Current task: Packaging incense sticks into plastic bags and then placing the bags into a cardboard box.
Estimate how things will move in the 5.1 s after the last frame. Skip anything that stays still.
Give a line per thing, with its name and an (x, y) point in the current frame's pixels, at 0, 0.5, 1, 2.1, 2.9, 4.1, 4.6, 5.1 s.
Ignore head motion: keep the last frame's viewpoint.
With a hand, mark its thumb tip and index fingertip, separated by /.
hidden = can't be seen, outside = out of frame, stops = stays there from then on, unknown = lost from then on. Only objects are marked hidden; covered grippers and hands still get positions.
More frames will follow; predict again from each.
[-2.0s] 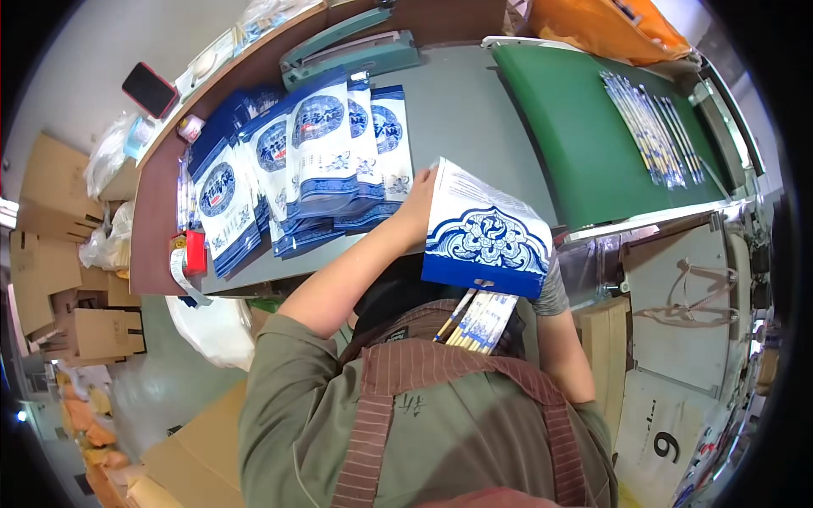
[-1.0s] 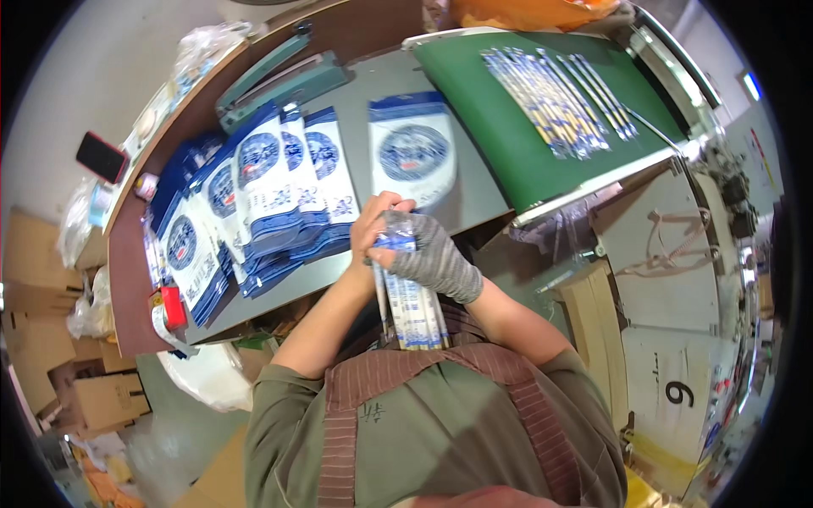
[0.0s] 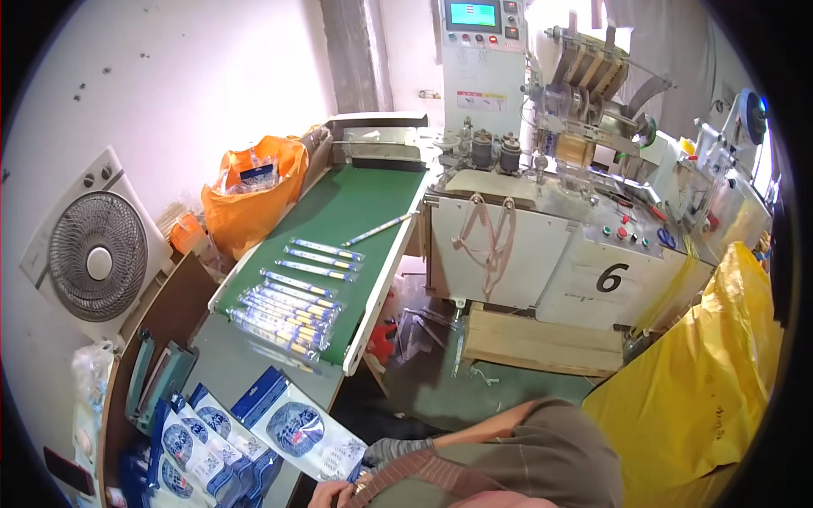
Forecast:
blue and white printed plastic bag: (299, 429) (242, 407) (240, 407) (204, 404) hidden hidden hidden hidden
bundle of wrapped incense sticks: (326, 443) (306, 429) (284, 441) hidden hidden hidden hidden hidden
bundle of wrapped incense sticks: (286, 320) (286, 320) (286, 320) (286, 320) (286, 320) outside hidden hidden
stack of filled blue and white bags: (191, 455) (191, 455) (191, 455) (191, 455) (201, 464) (183, 407) hidden hidden
left hand: (346, 486)/(340, 479) (291, 435)/(275, 432) (268, 442)/(256, 444) (201, 413)/(184, 409) outside outside unknown
right hand: (360, 485)/(348, 470) (293, 409)/(293, 393) (287, 423)/(280, 405) (184, 361)/(176, 362) (240, 450)/(230, 448) (173, 407)/(182, 410) unknown

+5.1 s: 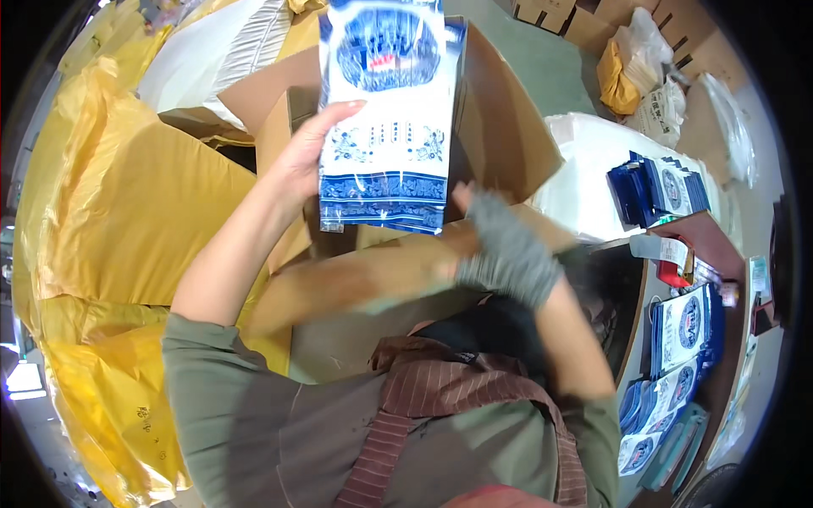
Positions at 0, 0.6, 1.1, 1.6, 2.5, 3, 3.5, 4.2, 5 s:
bundle of wrapped incense sticks: hidden hidden hidden hidden outside outside outside (603, 493) (605, 482)
stack of filled blue and white bags: (385, 114) (428, 186) (425, 212) hidden hidden hidden hidden hidden hidden
large open cardboard box: (387, 190) (426, 140) (556, 221) stops
left hand: (365, 104)/(386, 108) (428, 172)/(436, 177) (434, 220)/(420, 216) (425, 140)/(427, 141) outside (602, 484)/(608, 471) outside/(651, 507) (589, 438)/(594, 434) (665, 313)/(667, 310)
right hand: (445, 277)/(456, 185) (463, 263)/(470, 225) (464, 257)/(463, 237) (439, 253)/(451, 206) outside (581, 494)/(588, 494) outside (599, 472)/(600, 464) (606, 465)/(605, 457)

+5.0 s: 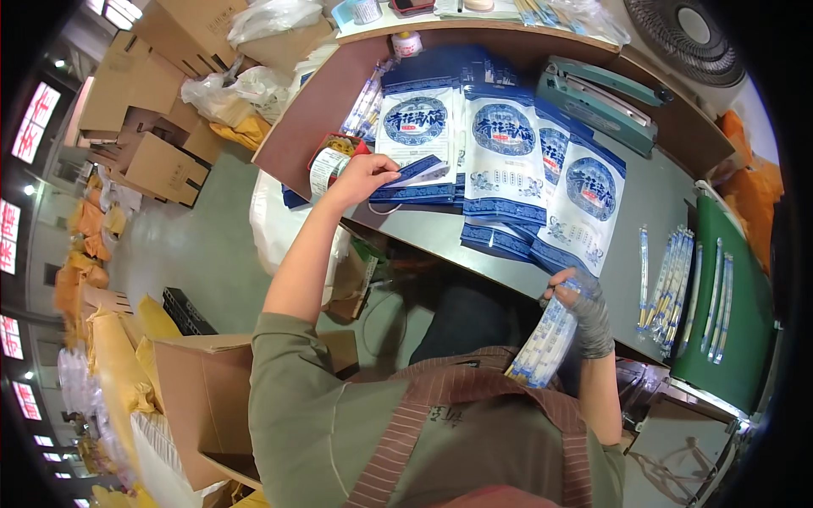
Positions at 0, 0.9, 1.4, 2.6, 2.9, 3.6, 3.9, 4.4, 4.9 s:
blue and white printed plastic bag: (417, 130) (584, 242) (571, 229) (673, 129) (575, 182) stops
bundle of wrapped incense sticks: (549, 340) (586, 376) (566, 348) hidden hidden hidden hidden hidden hidden
bundle of wrapped incense sticks: (671, 286) (671, 286) (671, 286) (671, 286) (666, 257) (709, 227) (673, 274) (566, 347) (563, 346)
left hand: (397, 177)/(397, 173) (592, 300)/(585, 300) (589, 291)/(592, 287) (714, 126)/(720, 109) (611, 276)/(615, 245) (707, 262)/(682, 192) (655, 310)/(666, 267) (420, 217)/(427, 197) (401, 174)/(400, 174)
right hand: (560, 289)/(556, 281) (614, 337)/(608, 328) (576, 304)/(583, 293) (746, 170)/(742, 143) (657, 268)/(685, 261) (694, 242)/(689, 226) (675, 265)/(702, 227) (582, 295)/(574, 292) (579, 292)/(571, 289)

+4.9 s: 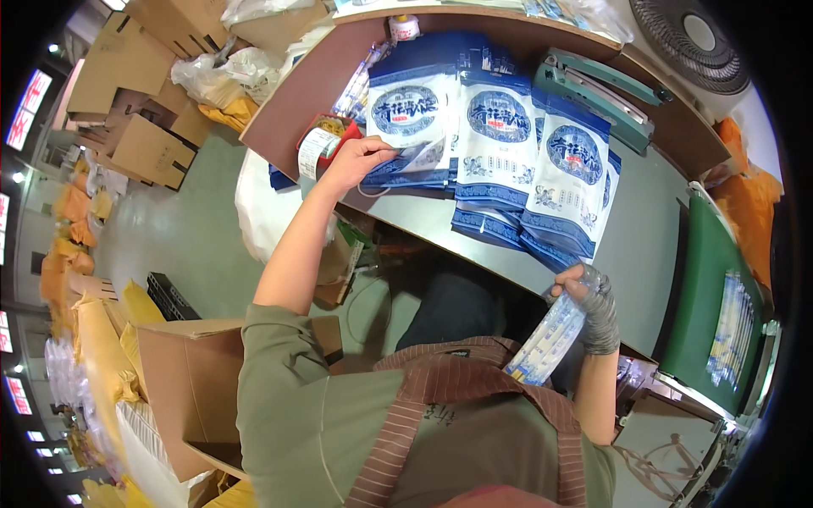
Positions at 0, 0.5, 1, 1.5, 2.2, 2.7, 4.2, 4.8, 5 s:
blue and white printed plastic bag: (406, 124) (590, 202) (629, 253) (606, 293) (680, 200) (592, 176) (233, 416) (264, 413) (279, 393)
bundle of wrapped incense sticks: (550, 338) (583, 361) (599, 359) (545, 379) hidden hidden hidden hidden hidden
left hand: (393, 156)/(392, 156) (602, 277)/(601, 270) (600, 303)/(601, 302) (566, 369)/(584, 367) (720, 143)/(721, 134) (548, 247)/(571, 232) (211, 415)/(219, 399) (255, 418)/(263, 409) (271, 393)/(281, 387)
right hand: (572, 281)/(564, 279) (612, 322)/(604, 312) (616, 318)/(606, 307) (559, 386)/(566, 377) (752, 178)/(744, 163) (580, 251)/(588, 222) (222, 407)/(217, 388) (302, 395)/(291, 376) (310, 395)/(296, 377)

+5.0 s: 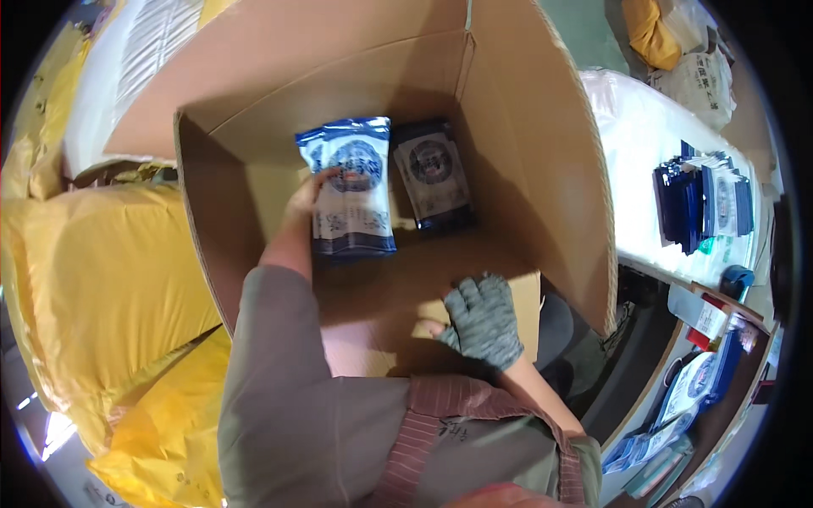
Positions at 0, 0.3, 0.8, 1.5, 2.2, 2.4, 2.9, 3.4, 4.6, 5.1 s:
blue and white printed plastic bag: (349, 185) (381, 199) hidden hidden hidden hidden hidden hidden hidden hidden
blue and white printed plastic bag: (695, 368) (695, 368) (695, 368) (695, 368) (695, 368) (695, 368) (695, 368) (695, 368) (645, 448) (622, 457)
bundle of wrapped incense sticks: outside outside outside outside (572, 503) outside outside (580, 503) outside (541, 497)
left hand: (339, 168)/(353, 173) (372, 188)/(359, 185) (314, 150)/(328, 138) (602, 418)/(641, 402) (573, 496)/(588, 487) outside outside/(570, 505) (661, 377)/(673, 381) (602, 473)/(602, 473) (583, 475)/(585, 473)
right hand: (434, 322)/(453, 291) (436, 331)/(443, 313) (404, 294)/(425, 252) (560, 499)/outside (584, 498)/(581, 491) outside outside (595, 486)/(597, 476) (574, 501)/(578, 494) (572, 477)/(572, 473)

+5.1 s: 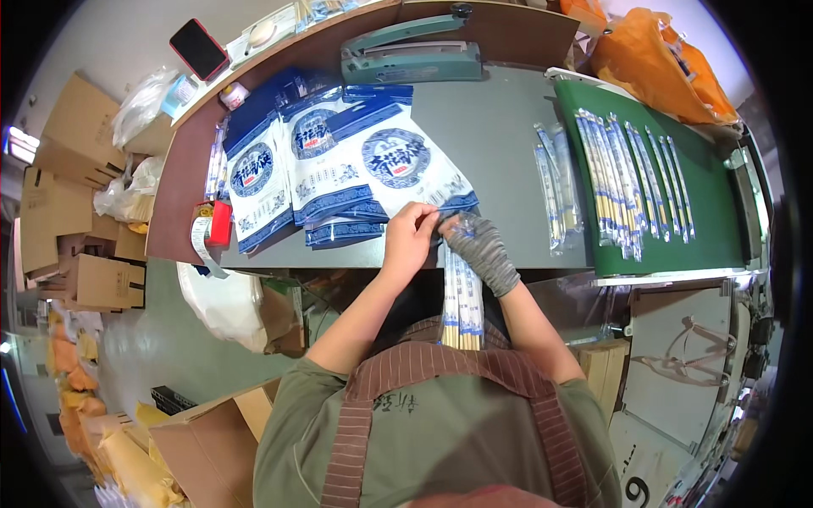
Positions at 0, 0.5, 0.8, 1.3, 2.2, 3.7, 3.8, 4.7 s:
blue and white printed plastic bag: (400, 163) (441, 213) (433, 150) (305, 54) (370, 193) (303, 435) (303, 435) hidden
bundle of wrapped incense sticks: (462, 290) (456, 327) (420, 165) hidden hidden hidden hidden hidden
bundle of wrapped incense sticks: (607, 184) (607, 184) (607, 184) (607, 184) (607, 184) hidden hidden (559, 176)
left hand: (436, 218)/(435, 213) (440, 307)/(440, 304) (374, 112)/(379, 99) (250, 9)/outside (374, 274)/(365, 263) (271, 451)/(271, 452) (224, 439)/(213, 442) (544, 170)/(527, 134)
right hand: (443, 234)/(447, 230) (449, 318)/(474, 307) (478, 128)/(470, 84) outside (388, 154)/(349, 184) (278, 435)/(264, 422) (283, 394)/(260, 378) (506, 226)/(545, 190)

